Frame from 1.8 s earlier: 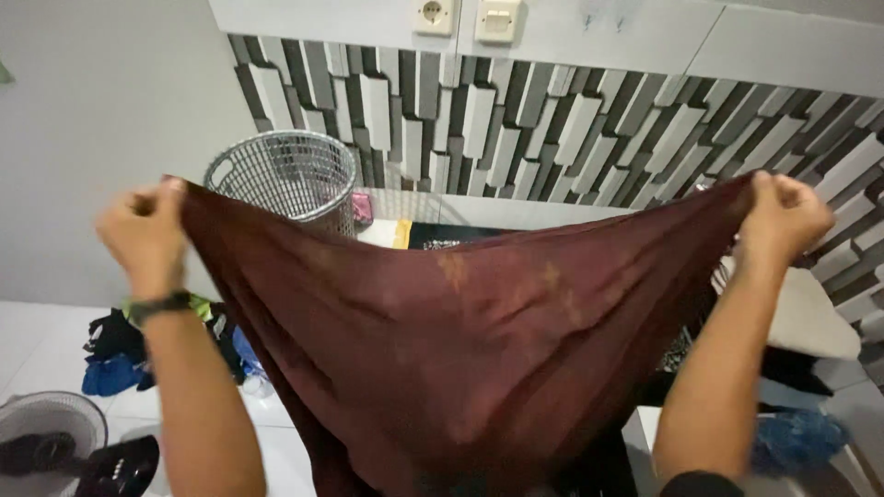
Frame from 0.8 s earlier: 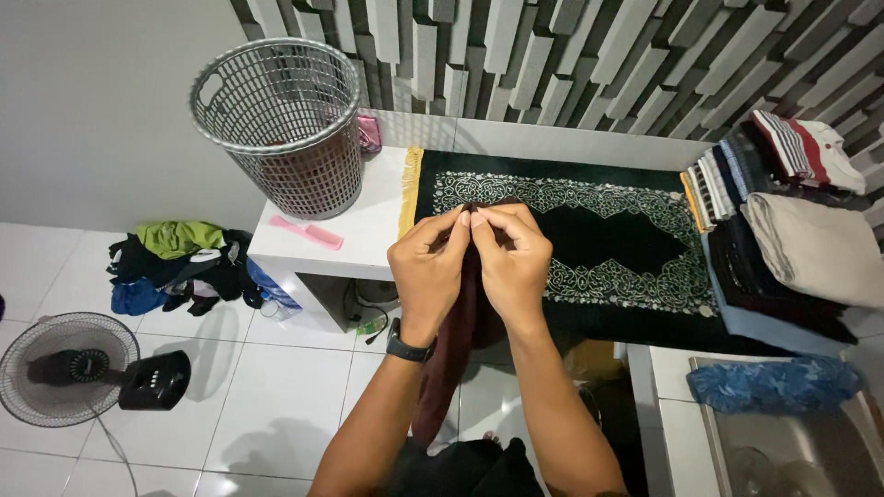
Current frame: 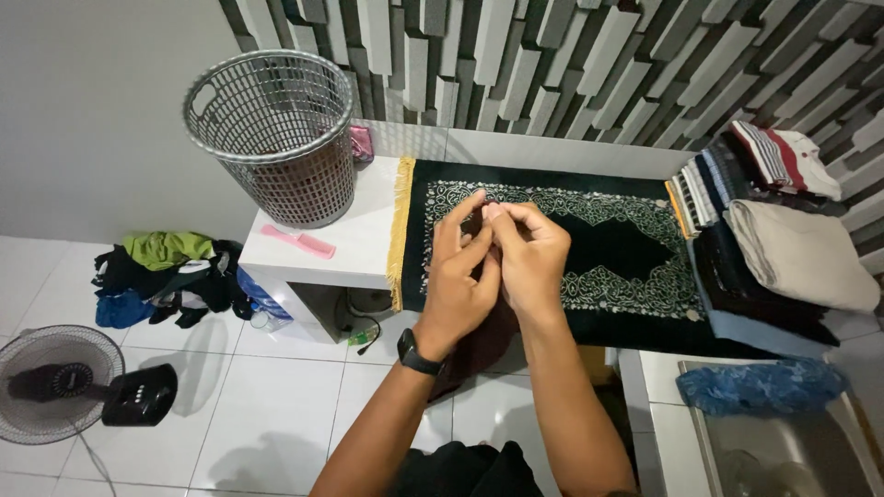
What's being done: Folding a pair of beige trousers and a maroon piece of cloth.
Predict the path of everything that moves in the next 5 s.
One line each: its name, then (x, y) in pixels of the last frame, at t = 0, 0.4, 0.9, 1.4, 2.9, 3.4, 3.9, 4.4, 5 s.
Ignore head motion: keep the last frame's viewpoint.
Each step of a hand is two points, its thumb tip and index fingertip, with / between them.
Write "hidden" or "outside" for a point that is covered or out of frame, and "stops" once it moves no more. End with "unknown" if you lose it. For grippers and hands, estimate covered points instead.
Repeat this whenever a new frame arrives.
maroon cloth: (486, 342) (495, 319) (568, 278) (605, 269) (595, 278) (596, 272) (595, 273) (594, 271) (568, 274)
left hand: (490, 251)/(498, 218) (529, 243)/(528, 205) (475, 278)/(473, 257) (470, 285)/(462, 270) (433, 288)/(441, 272) (427, 296)/(431, 289) (424, 302)/(437, 291) (422, 308)/(436, 301) (419, 292)/(399, 278)
right hand: (494, 209)/(490, 208) (541, 210)/(534, 215) (688, 146)/(683, 151) (793, 103)/(787, 109) (782, 131)/(773, 139) (776, 129)/(770, 137) (782, 133)/(774, 134) (772, 133)/(763, 138) (796, 130)/(788, 137)

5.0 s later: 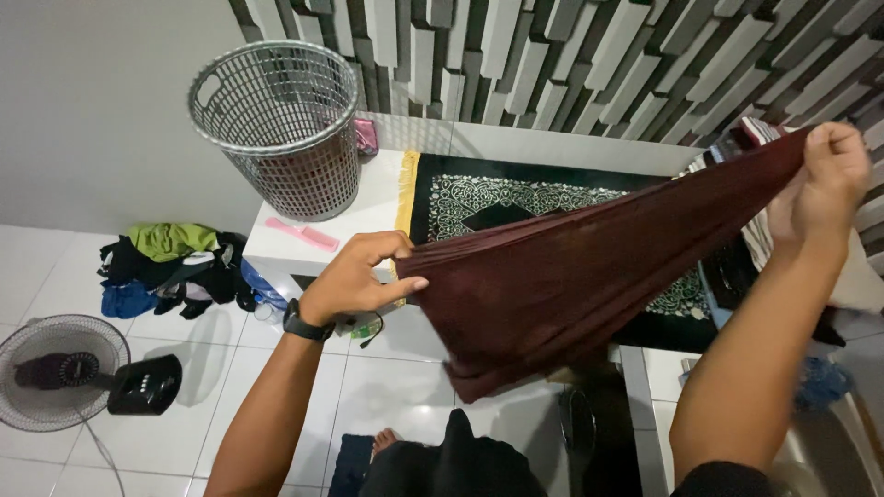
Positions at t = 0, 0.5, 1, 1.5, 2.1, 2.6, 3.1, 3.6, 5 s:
maroon cloth: (573, 276) (547, 294) (519, 269) (490, 221) (507, 186) (491, 156) (505, 120) (523, 135) (522, 259)
left hand: (423, 287)/(403, 271) (395, 279)/(375, 266) (368, 192)/(354, 180) (299, 91)/(276, 84) outside outside outside outside (448, 245)/(428, 230)
right hand: (817, 142)/(808, 149) (800, 139)/(793, 146) (808, 111)/(803, 122) (796, 84)/(793, 90) outside/(833, 14) outside outside outside (595, 274)/(607, 279)

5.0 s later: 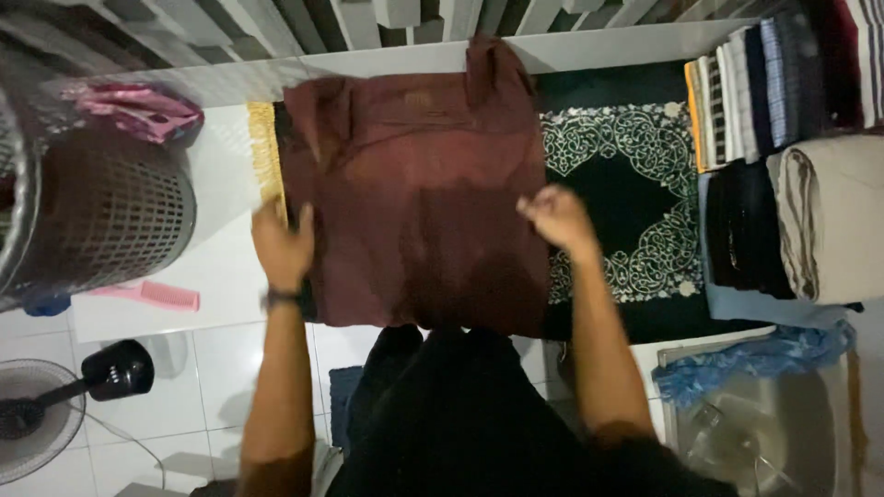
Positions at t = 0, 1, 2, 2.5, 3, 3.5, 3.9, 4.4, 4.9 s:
maroon cloth: (417, 200) (412, 205) (403, 214) (404, 213) (411, 222) (410, 222) (411, 220) (408, 239) (375, 342)
left hand: (308, 204)/(274, 189) (292, 250)/(290, 263) (277, 293)/(278, 307) (290, 292)/(286, 306) (286, 288)/(287, 295) (283, 290)/(290, 311) (285, 302)/(292, 316) (264, 326)/(277, 339) (52, 327)/(84, 327)
right hand: (521, 198)/(537, 203) (532, 234)/(551, 228) (537, 289)/(551, 306) (530, 284)/(548, 284) (528, 265)/(535, 280) (543, 267)/(548, 274) (538, 273)/(544, 279) (554, 293)/(560, 296) (720, 298)/(716, 310)

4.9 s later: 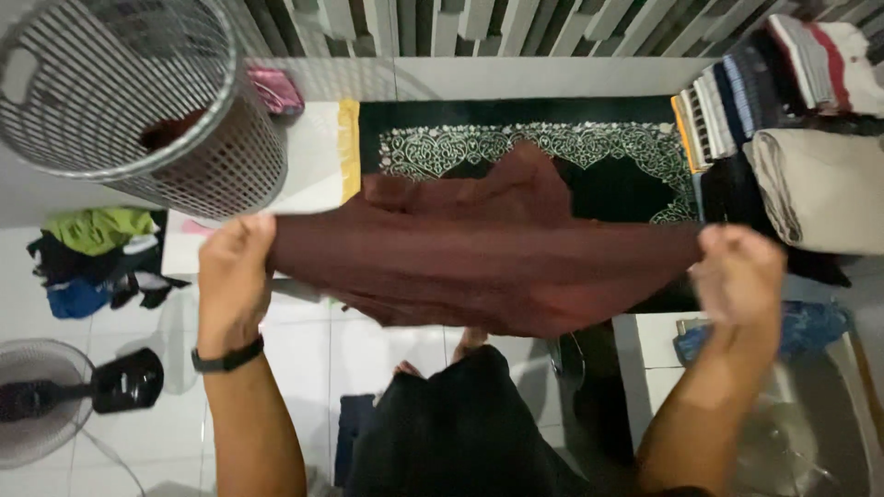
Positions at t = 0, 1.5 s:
maroon cloth: (477, 255) (465, 109)
left hand: (264, 218)/(277, 227) outside
right hand: (711, 231)/(711, 241) outside

